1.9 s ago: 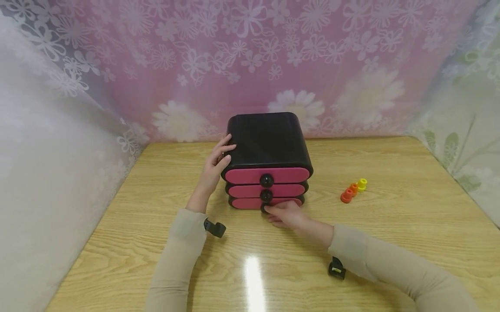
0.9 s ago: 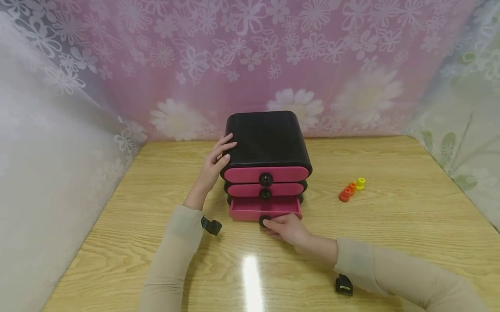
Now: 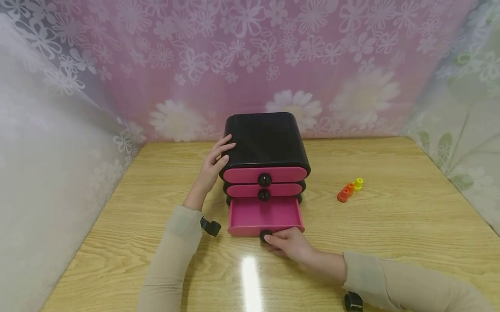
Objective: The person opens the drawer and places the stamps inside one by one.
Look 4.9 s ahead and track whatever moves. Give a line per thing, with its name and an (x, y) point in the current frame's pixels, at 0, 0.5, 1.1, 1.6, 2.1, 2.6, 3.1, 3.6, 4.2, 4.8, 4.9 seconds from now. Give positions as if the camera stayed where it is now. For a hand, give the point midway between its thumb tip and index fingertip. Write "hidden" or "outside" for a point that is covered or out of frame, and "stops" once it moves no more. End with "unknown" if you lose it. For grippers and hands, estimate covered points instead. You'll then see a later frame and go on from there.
red stamp: (343, 196) (343, 196) (343, 196) (343, 196) (343, 196) (343, 196) (343, 196) (343, 196) (344, 196) (337, 197) (332, 198)
right hand: (270, 238) (271, 240) (275, 249) (292, 231) (318, 203) (336, 188) (347, 185) (350, 189) (349, 192) (343, 194) (339, 195)

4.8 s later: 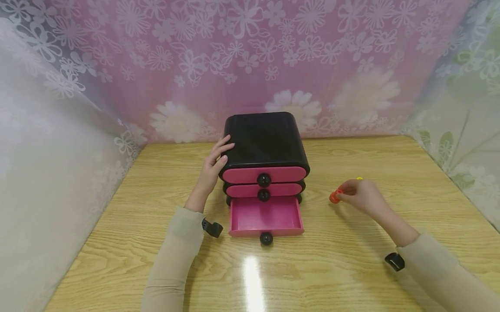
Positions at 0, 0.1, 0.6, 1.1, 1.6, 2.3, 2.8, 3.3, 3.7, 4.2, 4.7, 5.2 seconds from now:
red stamp: (336, 197) (332, 198) (307, 204) (280, 212) (259, 221) (248, 221) stops
right hand: (343, 193) (338, 195) (313, 202) (286, 211) (264, 220) (252, 221) (251, 218) (260, 216) (281, 212) (316, 198) (348, 182) (360, 180)

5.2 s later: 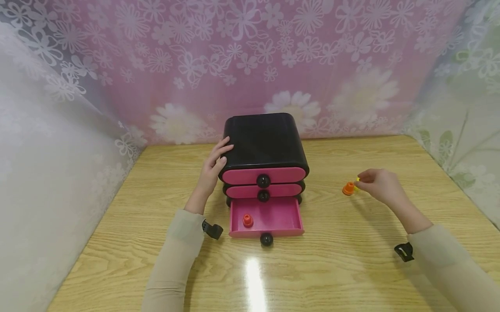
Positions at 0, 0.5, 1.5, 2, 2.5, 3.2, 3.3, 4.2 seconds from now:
orange stamp: (348, 188) (348, 188) (348, 189) (344, 184) (329, 191) (293, 206) (290, 207) (272, 211)
right hand: (360, 180) (356, 186) (354, 187) (350, 184) (336, 190) (299, 206) (296, 207) (278, 211)

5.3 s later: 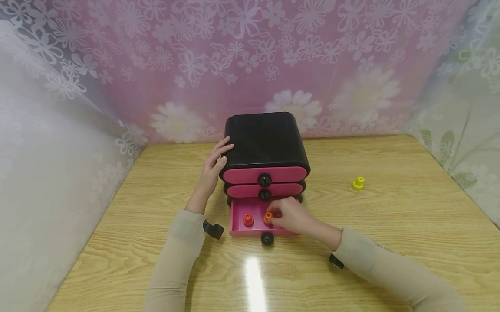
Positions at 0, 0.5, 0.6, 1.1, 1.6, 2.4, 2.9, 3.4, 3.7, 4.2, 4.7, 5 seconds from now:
yellow stamp: (359, 183) (359, 183) (359, 183) (359, 183) (359, 183) (359, 183) (359, 183) (359, 183) (359, 184) (359, 183) (355, 182) (344, 187)
right hand: (274, 218) (274, 219) (273, 219) (276, 216) (298, 205) (339, 182) (363, 175) (366, 179) (365, 180) (364, 179) (360, 179) (350, 186)

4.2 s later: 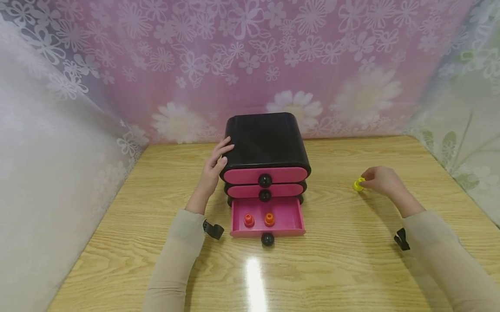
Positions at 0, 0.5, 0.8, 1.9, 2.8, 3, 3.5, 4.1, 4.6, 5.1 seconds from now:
yellow stamp: (359, 184) (356, 182) (345, 188) (291, 210) (287, 215) stops
right hand: (365, 180) (361, 179) (351, 186) (298, 209) (293, 216) (293, 216) (294, 218) (292, 217) (282, 243) (279, 247)

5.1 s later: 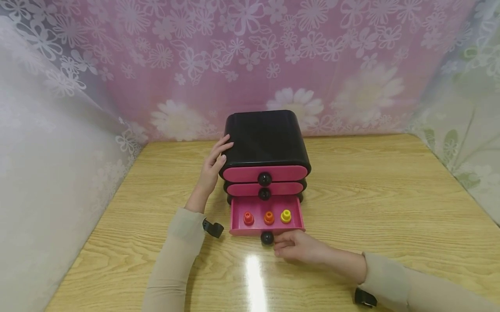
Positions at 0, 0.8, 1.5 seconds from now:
pink drawer with black knob: (266, 225) (266, 224) (266, 213)
right hand: (279, 246) (275, 239) (275, 228)

